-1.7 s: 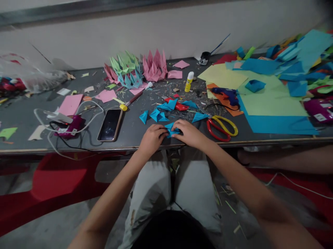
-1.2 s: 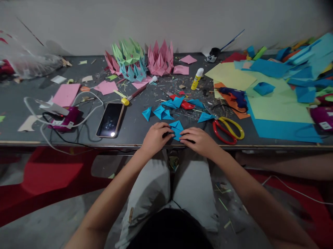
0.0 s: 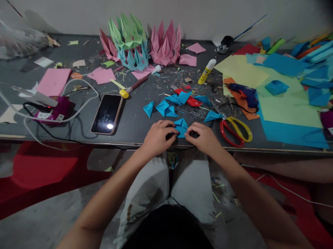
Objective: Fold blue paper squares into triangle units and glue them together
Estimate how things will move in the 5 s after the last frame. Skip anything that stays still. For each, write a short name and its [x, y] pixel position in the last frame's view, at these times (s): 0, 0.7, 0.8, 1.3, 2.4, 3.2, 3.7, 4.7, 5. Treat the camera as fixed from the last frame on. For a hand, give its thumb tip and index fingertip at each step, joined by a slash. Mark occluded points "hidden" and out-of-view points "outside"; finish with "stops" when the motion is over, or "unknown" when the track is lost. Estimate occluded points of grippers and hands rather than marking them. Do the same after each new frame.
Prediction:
blue origami paper piece: [181, 127] [181, 127] [181, 127] [181, 129] [179, 125] [177, 128] [174, 127] [180, 141] [182, 141]
left hand: [175, 135]/[178, 134] [179, 136]/[177, 134] [178, 136]/[177, 133] [174, 136]/[179, 135] [175, 132]/[178, 120] [179, 129]/[181, 129] [175, 119]/[177, 119] [175, 136]/[180, 131] [177, 136]/[178, 133]
right hand: [186, 134]/[188, 137] [185, 135]/[189, 137] [184, 135]/[188, 136] [189, 136]/[189, 137] [188, 132]/[181, 133] [187, 132]/[182, 131] [182, 128]/[181, 128] [183, 134]/[181, 133] [184, 131]/[182, 133]

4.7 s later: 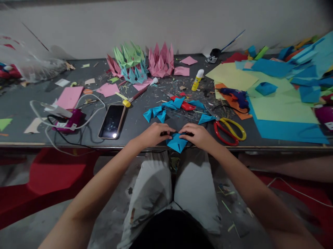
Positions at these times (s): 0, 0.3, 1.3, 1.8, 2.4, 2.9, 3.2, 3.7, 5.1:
blue origami paper piece: [177, 142] [179, 142] [175, 139] [175, 139] [176, 140] [176, 140] [176, 141] [177, 139] [174, 132]
left hand: [172, 137]/[177, 133] [173, 138]/[175, 135] [171, 130]/[174, 130] [170, 131]/[174, 132] [169, 133]/[173, 133] [169, 133]/[172, 132] [169, 134]/[171, 133] [168, 134]/[173, 132] [167, 124]/[170, 123]
right hand: [179, 135]/[178, 135] [180, 133]/[178, 135] [181, 132]/[176, 134] [182, 132]/[177, 134] [181, 132]/[177, 134] [182, 132]/[174, 133] [181, 133]/[173, 133] [186, 134]/[180, 132] [180, 138]/[178, 135]

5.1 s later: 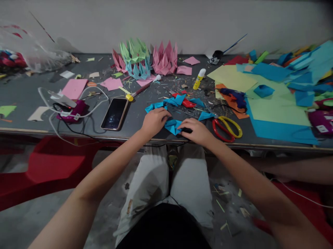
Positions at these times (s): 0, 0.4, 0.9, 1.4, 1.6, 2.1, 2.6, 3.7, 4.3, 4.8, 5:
blue origami paper piece: [173, 127] [176, 124] [176, 124] [176, 123] [176, 123] [175, 123] [175, 123] [172, 130] [172, 139] [175, 136] [174, 136]
left hand: [167, 118]/[170, 118] [171, 132]/[173, 133] [175, 133]/[174, 132] [174, 133]/[175, 132] [174, 133]/[175, 133] [172, 139]/[176, 133] [168, 145]/[174, 134] [173, 129]/[175, 130] [167, 130]/[171, 130] [170, 129]/[173, 128] [171, 128]/[173, 128]
right hand: [179, 132]/[177, 130] [181, 132]/[179, 134] [181, 130]/[183, 132] [180, 130]/[183, 132] [180, 130]/[183, 131] [180, 132]/[183, 129] [183, 131]/[184, 131] [174, 133]/[172, 129] [175, 132]/[173, 127] [178, 127]/[173, 126] [179, 129]/[174, 129]

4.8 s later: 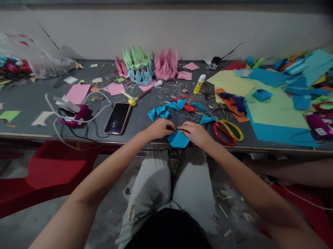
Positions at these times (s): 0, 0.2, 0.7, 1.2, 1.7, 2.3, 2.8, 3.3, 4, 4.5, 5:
left hand: [173, 133]/[176, 132] [174, 131]/[176, 131] [174, 131]/[177, 132] [174, 131]/[176, 133] [174, 132]/[175, 132] [173, 133]/[172, 132] [173, 130]/[175, 130] [175, 132]/[174, 133] [173, 134]/[171, 130] [169, 135]/[167, 135] [173, 137]/[172, 138]
right hand: [181, 130]/[175, 130] [182, 132]/[177, 132] [183, 134]/[179, 133] [184, 135]/[179, 135] [183, 135]/[177, 133] [181, 134]/[184, 135] [181, 134]/[179, 133] [182, 135]/[180, 136] [184, 134]/[187, 136] [178, 134]/[172, 131] [178, 134]/[171, 131]

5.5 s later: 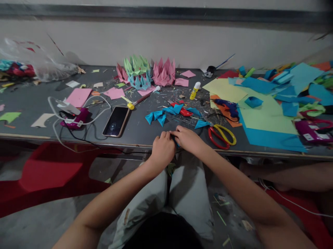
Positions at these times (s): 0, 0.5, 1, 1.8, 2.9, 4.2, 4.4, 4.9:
blue origami paper piece: [174, 142] [172, 141] [172, 141] [173, 138] [172, 133] [173, 133] [173, 133] [176, 133]
left hand: [172, 142]/[171, 139] [168, 148]/[168, 144] [167, 149]/[171, 139] [171, 147]/[173, 146] [174, 151]/[175, 140] [174, 148]/[174, 140] [169, 136]/[172, 133] [171, 136]/[173, 132]
right hand: [175, 137]/[169, 132] [175, 137]/[169, 132] [175, 137]/[169, 132] [175, 139]/[169, 132] [176, 132]/[173, 125] [176, 132]/[173, 126] [176, 132]/[173, 126] [179, 136]/[176, 132]

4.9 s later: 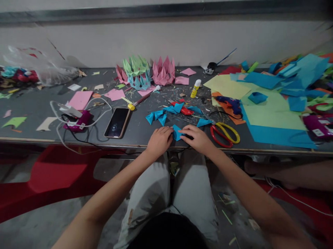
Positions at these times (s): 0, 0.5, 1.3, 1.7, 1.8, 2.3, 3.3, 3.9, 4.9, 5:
left hand: [172, 135]/[175, 131] [177, 138]/[175, 131] [176, 138]/[175, 130] [177, 138]/[174, 131] [177, 138]/[174, 130] [169, 132]/[171, 125] [170, 136]/[170, 132] [170, 139]/[170, 132] [167, 135]/[173, 136] [166, 134]/[173, 134]
right hand: [181, 136]/[177, 131] [180, 136]/[178, 137] [181, 139]/[176, 137] [180, 127]/[180, 129] [178, 127]/[180, 130] [180, 131]/[178, 126] [178, 133]/[177, 130] [178, 135]/[178, 133] [183, 133]/[176, 133] [183, 132]/[176, 133]

